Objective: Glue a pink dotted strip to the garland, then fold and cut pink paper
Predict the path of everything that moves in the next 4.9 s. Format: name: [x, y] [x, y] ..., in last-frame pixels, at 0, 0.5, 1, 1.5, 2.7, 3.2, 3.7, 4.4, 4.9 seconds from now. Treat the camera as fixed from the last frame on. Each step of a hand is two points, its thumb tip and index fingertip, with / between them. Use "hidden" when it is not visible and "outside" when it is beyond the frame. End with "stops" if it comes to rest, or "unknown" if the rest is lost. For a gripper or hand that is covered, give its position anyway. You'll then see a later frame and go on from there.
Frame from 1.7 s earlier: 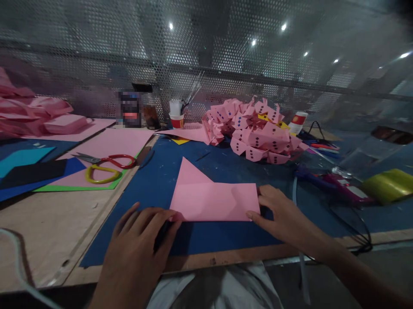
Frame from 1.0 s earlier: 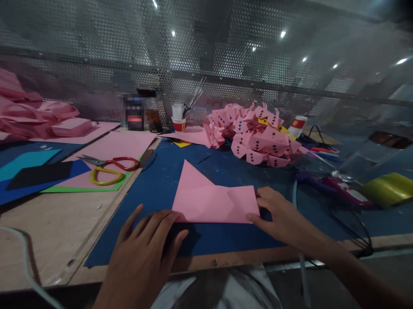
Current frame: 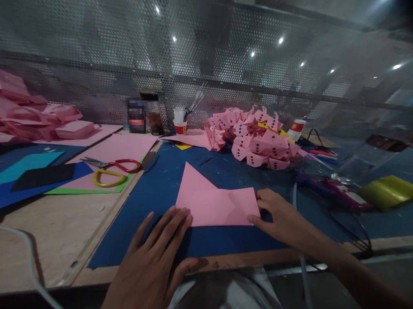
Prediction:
left hand: [193, 258]/[194, 218] [193, 258]/[194, 218] [196, 264]/[199, 221] [196, 272]/[197, 222] [212, 280]/[207, 225] [211, 278]/[206, 224] [212, 278]/[206, 225] [206, 270]/[209, 226] [205, 270]/[210, 226]
right hand: [250, 215]/[252, 214] [251, 215]/[252, 215] [250, 215]/[259, 219] [250, 215]/[259, 219] [238, 218]/[235, 214] [210, 220]/[212, 220] [217, 221]/[214, 217] [228, 222]/[225, 216] [252, 222]/[244, 214]

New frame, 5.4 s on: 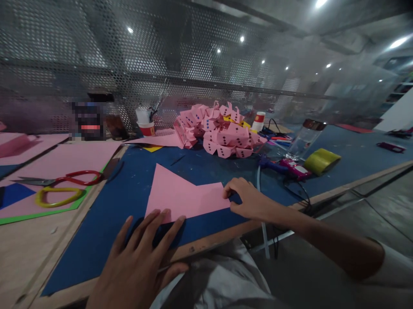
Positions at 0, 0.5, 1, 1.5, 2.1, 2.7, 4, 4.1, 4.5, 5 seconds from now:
left hand: [184, 260]/[183, 219] [185, 222]/[185, 214] [188, 210]/[185, 209] [180, 214]/[184, 206] [172, 217]/[177, 205] [165, 220]/[168, 205] [138, 225]/[154, 205] [146, 223]/[160, 208] [166, 227]/[178, 219] [166, 229]/[178, 218]
right hand: [236, 203]/[227, 199] [215, 206]/[212, 209] [214, 205]/[213, 208] [215, 205]/[213, 208] [216, 206]/[213, 208] [216, 206]/[213, 209] [216, 206]/[213, 209] [216, 206]/[213, 208] [194, 212]/[192, 211] [192, 216]/[190, 209]

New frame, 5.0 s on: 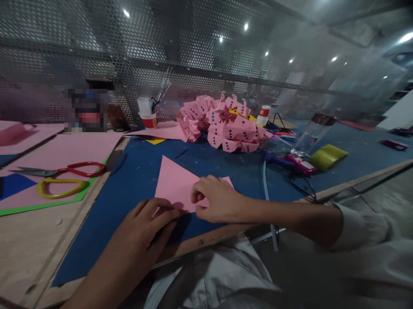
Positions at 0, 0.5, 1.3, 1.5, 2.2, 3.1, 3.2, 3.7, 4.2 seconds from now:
folded pink paper sheet: [185, 190] [187, 189] [188, 189] [189, 188] [192, 189] stops
left hand: [173, 222]/[185, 211] [175, 223]/[186, 211] [174, 222]/[184, 209] [182, 216]/[183, 210] [189, 206]/[190, 200] [172, 213]/[182, 198] [169, 214]/[179, 199] [157, 213]/[165, 200] [144, 220]/[163, 203]
right hand: [200, 209]/[197, 203] [221, 204]/[215, 198] [244, 197]/[232, 193] [231, 197]/[225, 195] [225, 200]/[221, 198] stops

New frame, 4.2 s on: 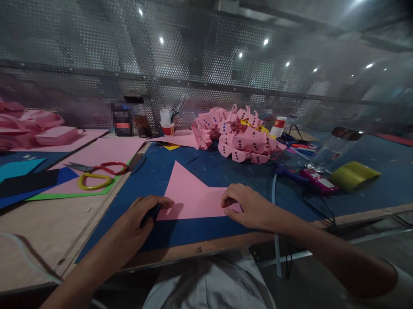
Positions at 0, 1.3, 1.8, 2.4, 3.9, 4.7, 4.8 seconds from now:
folded pink paper sheet: [197, 197] [190, 174] [188, 196] [190, 200] [186, 204] stops
left hand: [152, 218]/[169, 205] [172, 161]/[171, 160] unknown
right hand: [228, 210]/[224, 207] [225, 151]/[220, 154] [224, 155]/[222, 156] [224, 167]/[219, 158] [224, 168]/[219, 164] [221, 155]/[216, 161] [221, 155]/[217, 162]

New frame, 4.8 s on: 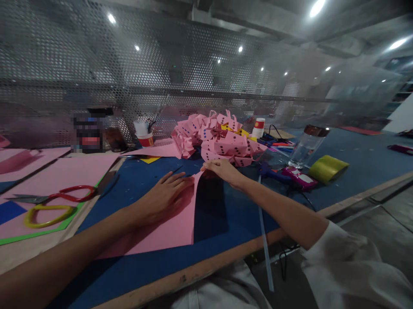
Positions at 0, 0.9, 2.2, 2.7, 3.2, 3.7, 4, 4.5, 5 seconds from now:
folded pink paper sheet: [170, 222] [171, 221] [177, 219] [177, 214] [177, 215] [181, 212] [182, 212] [182, 211] [182, 208]
right hand: [203, 164]/[200, 172] [209, 177]/[203, 179] [207, 175]/[204, 177] [207, 176]/[202, 179] [209, 179]/[203, 181] [204, 173]/[202, 174] [208, 178]/[204, 179] [205, 176]/[203, 177] [207, 179]/[204, 179]

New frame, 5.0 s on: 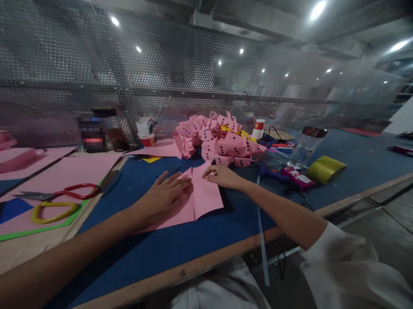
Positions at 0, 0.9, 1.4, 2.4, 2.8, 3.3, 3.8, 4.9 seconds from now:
folded pink paper sheet: [183, 206] [188, 205] [188, 204] [189, 200] [189, 200] [185, 198] [184, 198] [175, 196]
left hand: [185, 195]/[193, 184] [184, 201]/[194, 191] [185, 202]/[194, 193] [183, 198]/[191, 189] [183, 200]/[192, 189] [179, 203]/[187, 190] [182, 204]/[187, 191] [163, 207]/[180, 193]
right hand: [207, 178]/[204, 179] [204, 176]/[203, 177] [208, 182]/[204, 183] [205, 183]/[201, 184] [205, 182]/[201, 183] [200, 181]/[195, 183] [201, 187]/[197, 186] [195, 176]/[191, 180]

